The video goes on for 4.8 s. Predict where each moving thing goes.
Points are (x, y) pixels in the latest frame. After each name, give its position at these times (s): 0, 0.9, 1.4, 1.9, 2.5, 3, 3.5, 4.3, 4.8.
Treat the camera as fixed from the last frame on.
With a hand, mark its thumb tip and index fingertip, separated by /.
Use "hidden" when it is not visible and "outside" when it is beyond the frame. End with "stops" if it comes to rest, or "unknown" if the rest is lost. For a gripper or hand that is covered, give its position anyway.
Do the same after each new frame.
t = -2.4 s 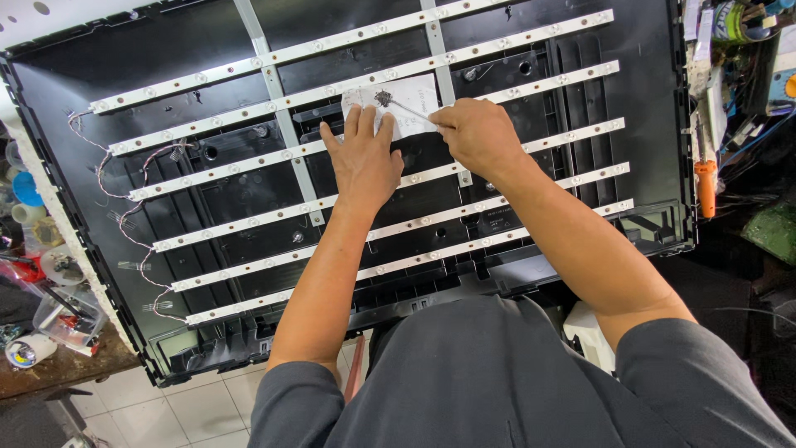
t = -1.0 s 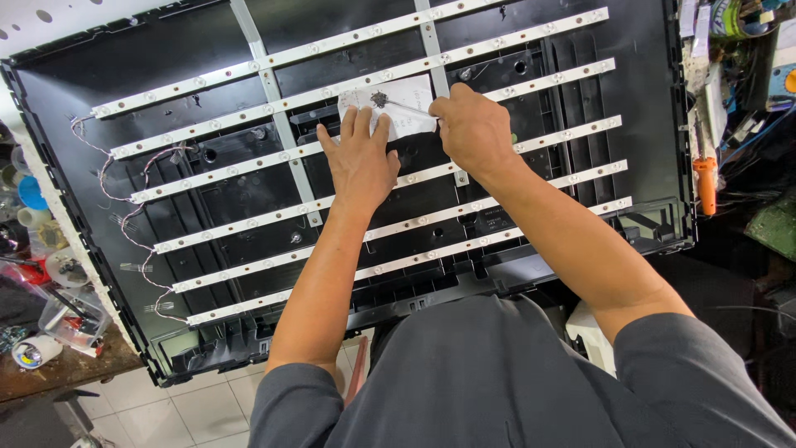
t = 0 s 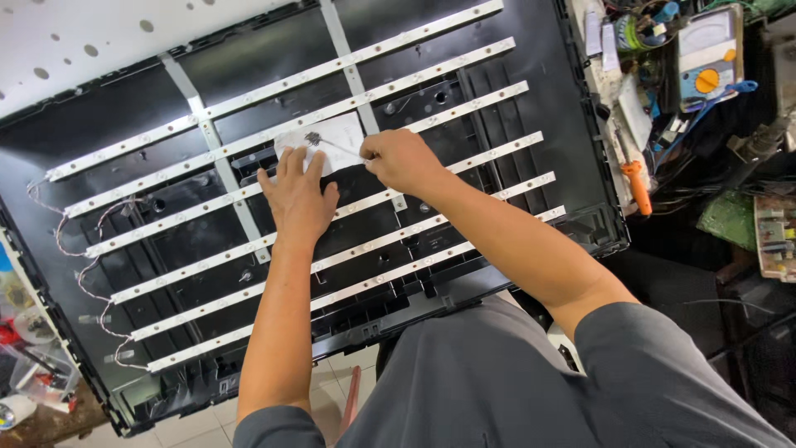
green-handled screwdriver: (358, 156) (496, 63) (483, 55) (480, 50) (480, 55) (485, 46) (482, 54) (483, 51) (487, 45)
right hand: (370, 162)/(363, 159) (505, 72)/(494, 55) (499, 68)/(487, 51) (493, 63)/(483, 48) (492, 68)/(482, 51) (501, 60)/(492, 44) (501, 65)/(488, 50) (505, 62)/(490, 49) (503, 52)/(492, 41)

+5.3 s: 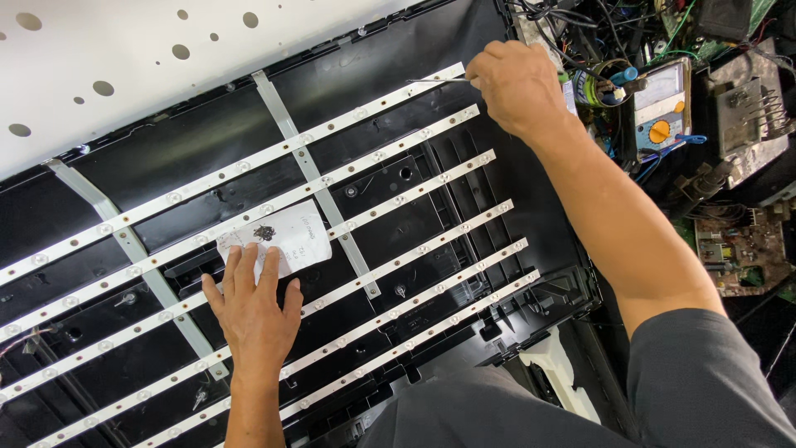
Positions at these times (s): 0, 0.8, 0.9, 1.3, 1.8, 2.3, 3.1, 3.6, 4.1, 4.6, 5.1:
green-handled screwdriver: (460, 81) (456, 81) (455, 81) (459, 74) (494, 103) (491, 104) (495, 101) (495, 104) (501, 100) stops
right hand: (480, 75)/(476, 80) (477, 79)/(468, 79) (477, 79)/(469, 79) (479, 67)/(475, 73) (505, 111)/(497, 99) (503, 112)/(496, 102) (507, 105)/(498, 98) (502, 108)/(500, 103) (510, 105)/(508, 103) (503, 107)/(506, 103) (505, 110)/(507, 105)

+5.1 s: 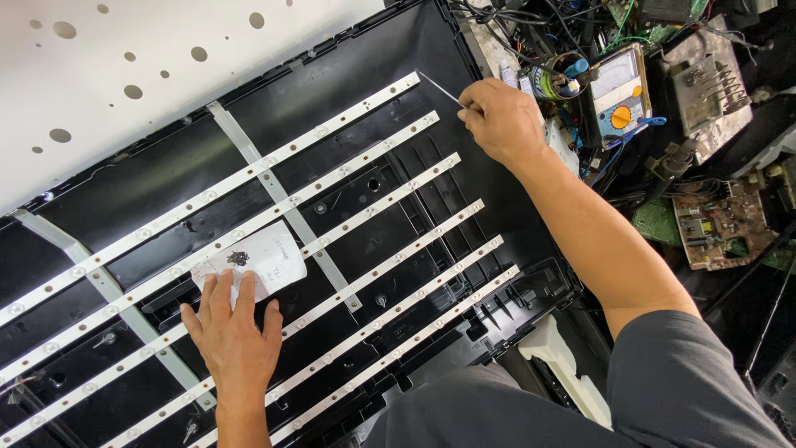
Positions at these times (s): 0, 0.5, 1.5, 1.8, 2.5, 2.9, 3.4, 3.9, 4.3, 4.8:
green-handled screwdriver: (463, 106) (454, 116) (452, 113) (451, 116) (460, 91) (455, 95) (455, 96) (457, 95) (391, 148) (378, 137)
right hand: (465, 113)/(467, 108) (462, 123)/(459, 120) (464, 118)/(456, 119) (462, 120)/(457, 120) (471, 97)/(460, 81) (464, 97)/(456, 93) (464, 99)/(457, 95) (465, 100)/(461, 96) (388, 130)/(392, 132) (379, 120)/(382, 126)

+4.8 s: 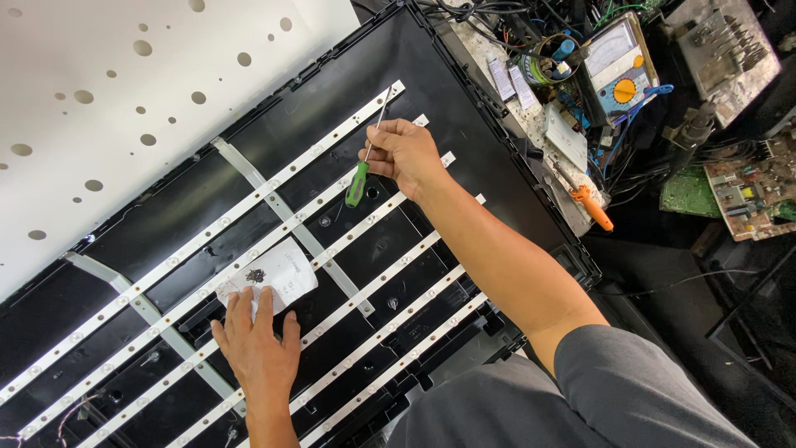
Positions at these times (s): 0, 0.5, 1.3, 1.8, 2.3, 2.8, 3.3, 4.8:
green-handled screwdriver: (371, 146) (370, 147) (370, 148) (361, 159) (463, 236) (487, 286) (489, 289) (492, 202)
left hand: (290, 316)/(268, 291) (291, 316)/(268, 290) (290, 316)/(267, 291) (289, 320)/(264, 297) (216, 360)/(207, 348) (270, 327)/(267, 330) (258, 338)/(257, 337) (460, 220)/(456, 212)
right hand: (369, 129)/(373, 134) (369, 133)/(373, 136) (370, 133)/(373, 134) (365, 139)/(360, 136) (466, 241)/(458, 237) (490, 291)/(486, 289) (494, 286)/(482, 283) (455, 220)/(455, 217)

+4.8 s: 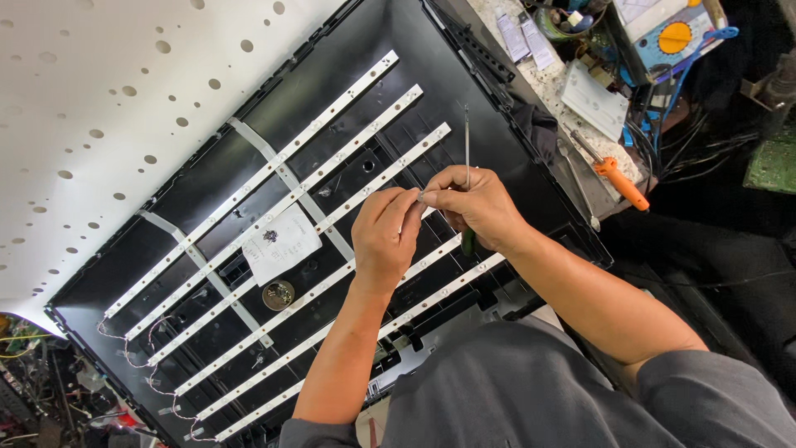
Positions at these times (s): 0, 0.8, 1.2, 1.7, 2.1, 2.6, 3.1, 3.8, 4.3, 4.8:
green-handled screwdriver: (468, 178) (443, 119) (399, 121) (391, 124) (392, 123) (392, 123) (393, 121) (391, 120) (390, 111) (498, 89)
small clear LED lens: (420, 195) (350, 110) (347, 109) (350, 111) (349, 110) (350, 110) (350, 110) (351, 110) (351, 111) (349, 101)
left hand: (422, 197)/(418, 189) (351, 111)/(346, 109) (351, 111)/(342, 107) (354, 114)/(346, 108) (352, 113)/(347, 106) (354, 114)/(347, 107) (354, 114)/(347, 106) (355, 113)/(348, 107) (354, 112)/(346, 105) (353, 103)/(346, 97)
right hand: (429, 196)/(428, 193) (435, 124)/(432, 125) (407, 127)/(402, 121) (397, 131)/(391, 119) (398, 131)/(390, 119) (399, 130)/(391, 120) (397, 126)/(389, 116) (401, 127)/(391, 124) (399, 117)/(396, 116) (494, 85)/(497, 74)

